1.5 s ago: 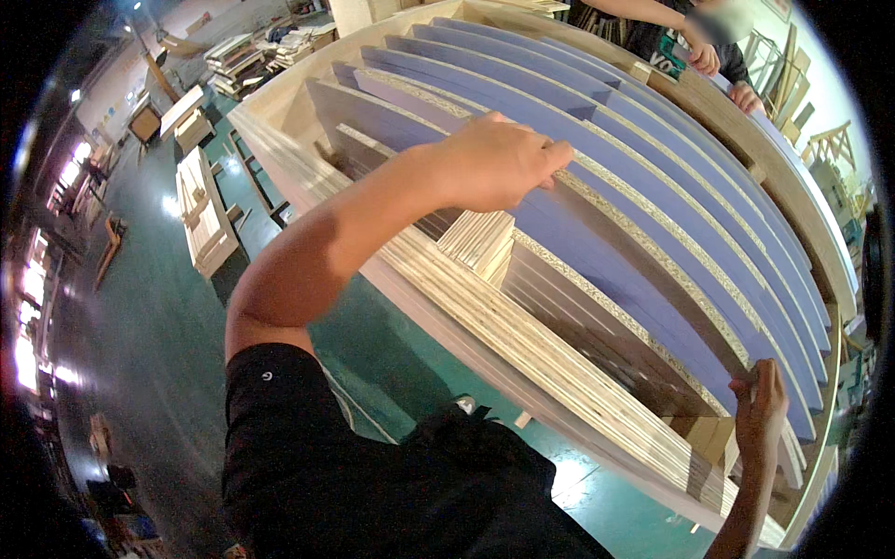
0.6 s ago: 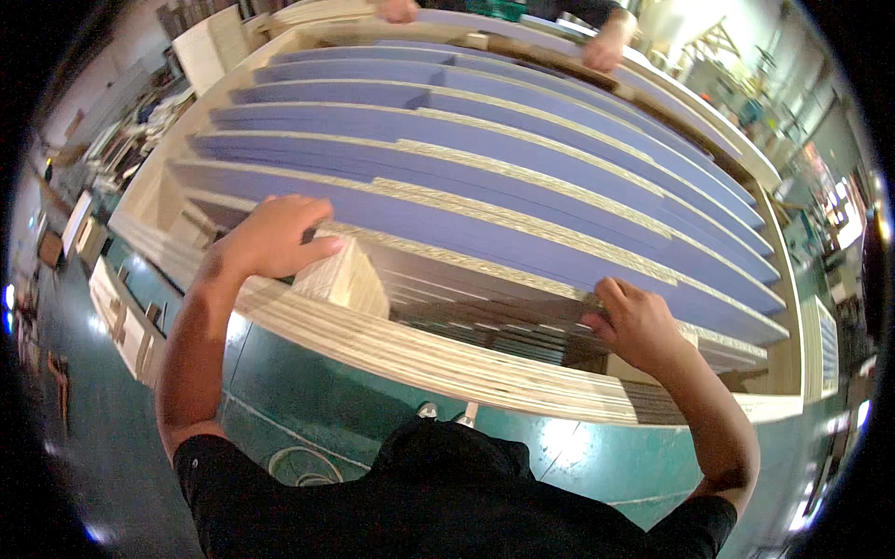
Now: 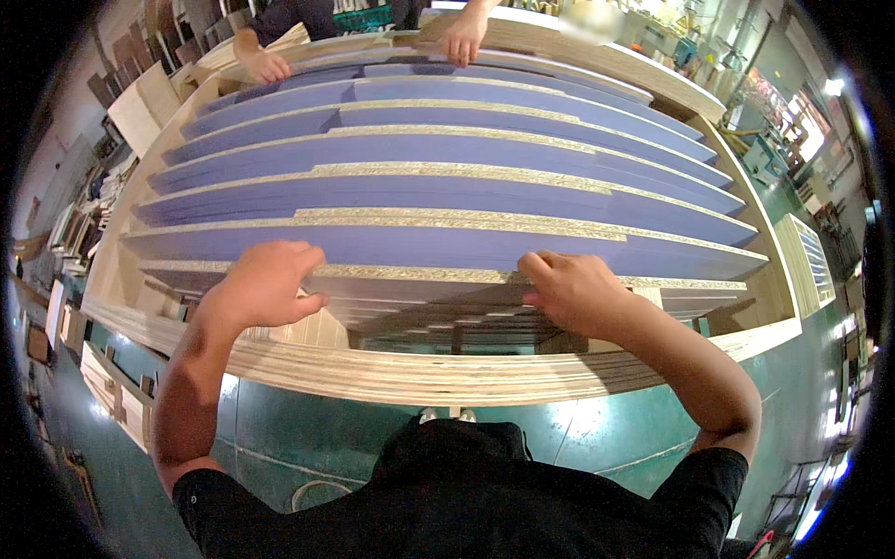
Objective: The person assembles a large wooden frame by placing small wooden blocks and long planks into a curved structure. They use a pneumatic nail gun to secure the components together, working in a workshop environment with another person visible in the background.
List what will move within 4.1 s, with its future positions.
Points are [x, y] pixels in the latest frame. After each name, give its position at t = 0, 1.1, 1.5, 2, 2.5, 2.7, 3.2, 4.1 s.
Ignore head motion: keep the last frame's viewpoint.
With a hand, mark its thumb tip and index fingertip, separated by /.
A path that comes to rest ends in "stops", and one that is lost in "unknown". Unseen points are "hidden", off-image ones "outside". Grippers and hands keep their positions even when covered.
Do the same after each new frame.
purple-faced particleboard strip: [427, 277] [461, 276] [440, 275] [460, 274] stops
purple-faced particleboard strip: hidden hidden hidden hidden hidden [470, 10] [470, 10] [451, 153]
left hand: [317, 299]/[306, 274] [305, 294]/[294, 272] [318, 293]/[309, 267] [359, 250]/[346, 242] [365, 246]/[354, 252] [362, 250]/[351, 256] [365, 248]/[354, 253] [357, 168]/[362, 128]
right hand: [527, 299]/[531, 271] [510, 299]/[510, 272] [521, 312]/[527, 276] [551, 223]/[565, 222] [560, 244]/[574, 248] [559, 246]/[573, 252] [566, 245]/[574, 246] [583, 187]/[579, 154]

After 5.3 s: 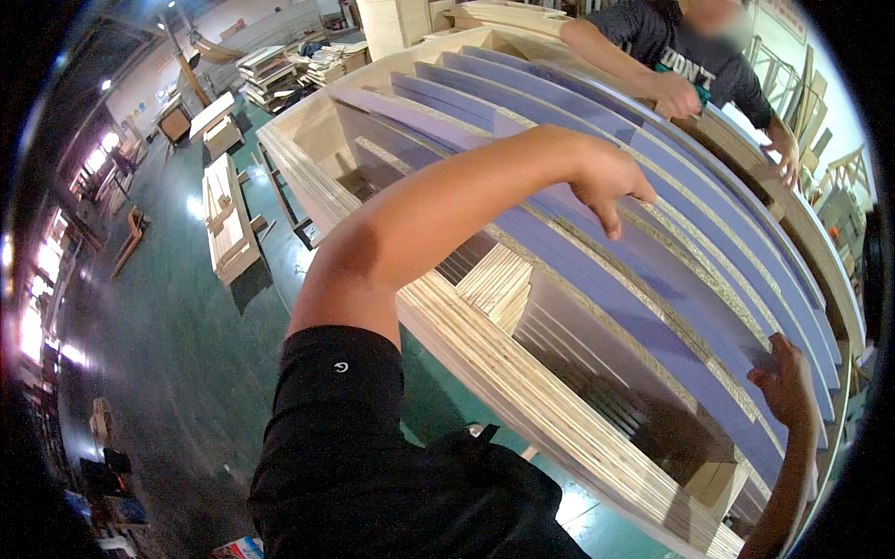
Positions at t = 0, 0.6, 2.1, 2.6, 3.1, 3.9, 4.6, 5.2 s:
purple-faced particleboard strip: [664, 266] [657, 272] [649, 297] [662, 313] [670, 312] [663, 317] [662, 315] [660, 294]
left hand: [610, 239]/[637, 208] [595, 241]/[620, 208] [540, 236]/[567, 205] [541, 240]/[554, 201] [532, 229]/[548, 192] [542, 243]/[549, 198] [538, 240]/[549, 196] [586, 269]/[591, 231]
right hand: [755, 377]/[774, 346] [742, 372]/[758, 344] [700, 373]/[725, 352] [767, 418]/[770, 406] [768, 418]/[773, 406] [785, 448]/[787, 435] [784, 448]/[787, 437] [763, 430]/[773, 401]

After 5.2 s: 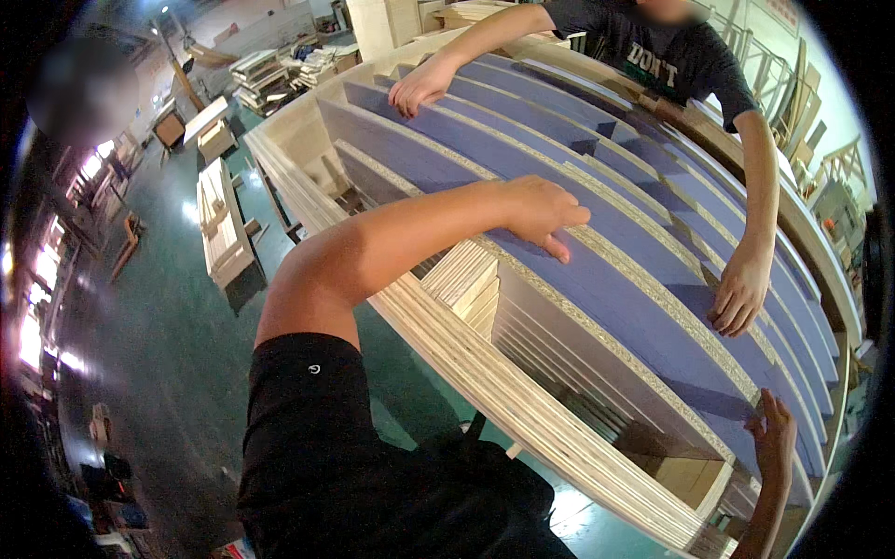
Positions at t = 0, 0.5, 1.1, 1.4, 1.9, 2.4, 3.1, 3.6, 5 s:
purple-faced particleboard strip: [647, 286] [652, 282] [627, 288] [618, 269] [651, 264] stops
yellow pneumatic nail gun: hidden hidden hidden hidden hidden outside outside outside [530, 229]
left hand: [563, 261]/[568, 222] [560, 259]/[566, 222] [542, 255]/[558, 219] [518, 237]/[536, 202] [533, 209]/[568, 185] [505, 499]/[514, 495] [441, 511]/[441, 502] [411, 504]/[433, 497] [402, 289]/[459, 228]
right hand: [756, 425]/[766, 395] [767, 415]/[772, 393] [746, 417]/[758, 406] [729, 403]/[741, 390] outside outside outside outside [520, 275]/[520, 259]

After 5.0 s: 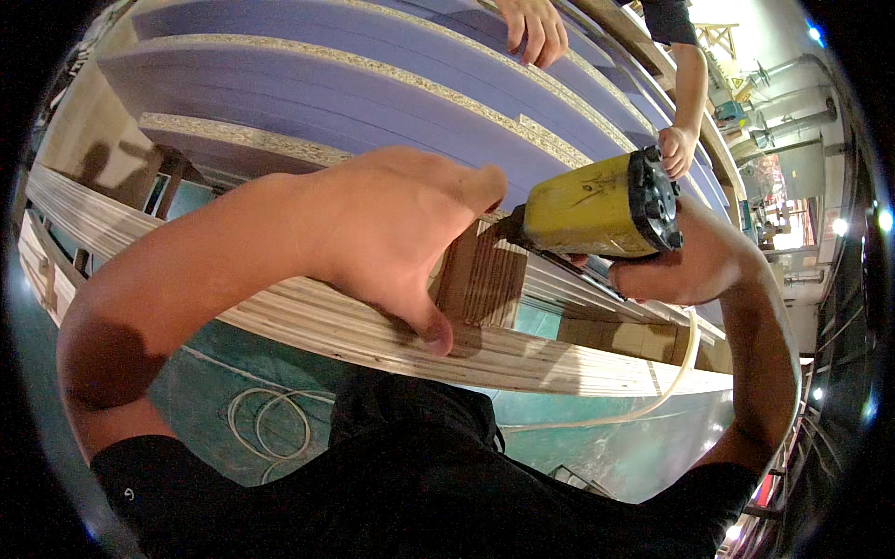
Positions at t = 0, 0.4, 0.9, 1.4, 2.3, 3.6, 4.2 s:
purple-faced particleboard strip: [580, 268] [601, 289] [623, 313] [642, 333] [612, 282] [684, 324] [684, 324]
yellow pneumatic nail gun: [594, 207] [595, 203] [543, 160] [621, 250] [619, 207] [737, 326] [722, 325]
left hand: [430, 335]/[475, 209] [442, 289]/[469, 221] [361, 174]/[387, 148] [458, 249]/[526, 243] [458, 226]/[510, 228] [651, 328]/[639, 294] [686, 346]/[668, 319]
right hand: [618, 284]/[577, 242] [617, 284]/[578, 235] [538, 263]/[552, 256] [641, 325]/[619, 295] [638, 295]/[607, 252] [733, 356]/[729, 330] [723, 356]/[719, 332]

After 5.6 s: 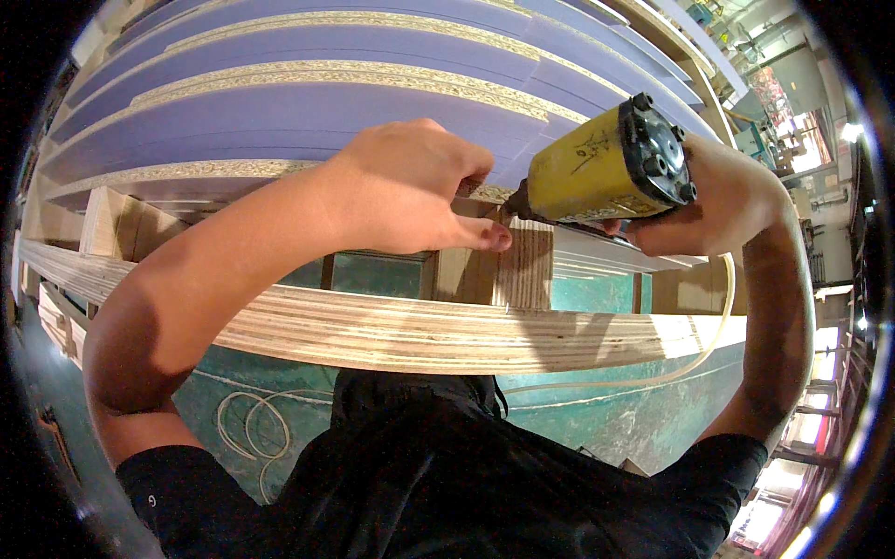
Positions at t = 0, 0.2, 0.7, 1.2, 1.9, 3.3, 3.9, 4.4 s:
yellow pneumatic nail gun: [601, 168] [606, 175] [639, 195] hidden hidden [152, 350] [79, 352] hidden
left hand: [505, 245]/[449, 197] [500, 244]/[445, 199] [491, 239]/[446, 200] [166, 458]/[161, 444] unknown
right hand: [639, 248]/[590, 184] [642, 250]/[596, 186] [664, 268]/[642, 203] [467, 378]/[478, 353] [359, 361]/[365, 358] [149, 341]/[151, 343] [80, 342]/[87, 348] unknown

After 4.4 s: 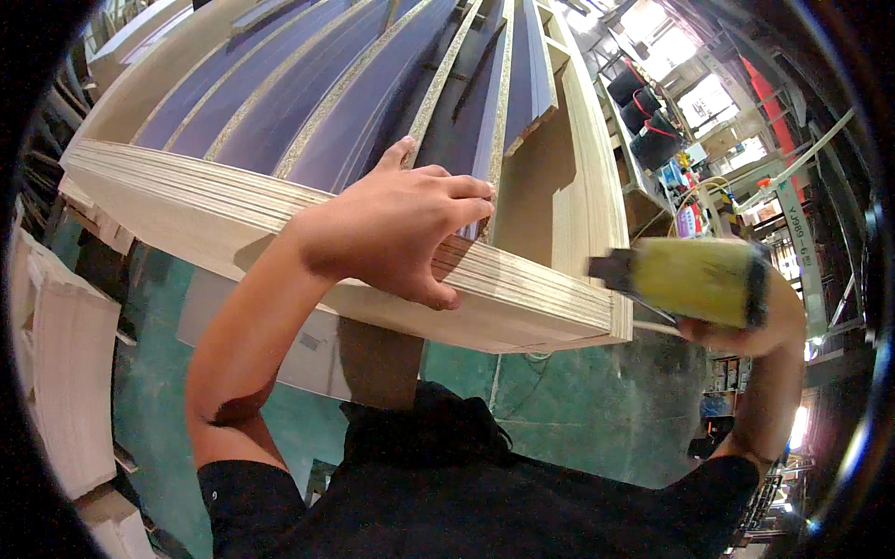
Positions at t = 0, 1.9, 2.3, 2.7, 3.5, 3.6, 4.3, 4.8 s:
yellow pneumatic nail gun: [688, 279] [595, 188] [490, 148] [489, 157] [464, 96] [426, 98] [340, 103] [347, 106]
left hand: [453, 295]/[492, 209] [427, 274]/[461, 181] [385, 258]/[413, 176] [386, 265]/[407, 182] [328, 243]/[346, 131] [315, 246]/[335, 132] [312, 245]/[315, 167] [313, 241]/[314, 162]
right hand: [695, 345]/[681, 277] [599, 261]/[583, 238] [522, 229]/[489, 201] [512, 234]/[494, 212] [473, 186]/[464, 156] [432, 177]/[428, 148] [340, 175]/[352, 157] [352, 179]/[364, 163]

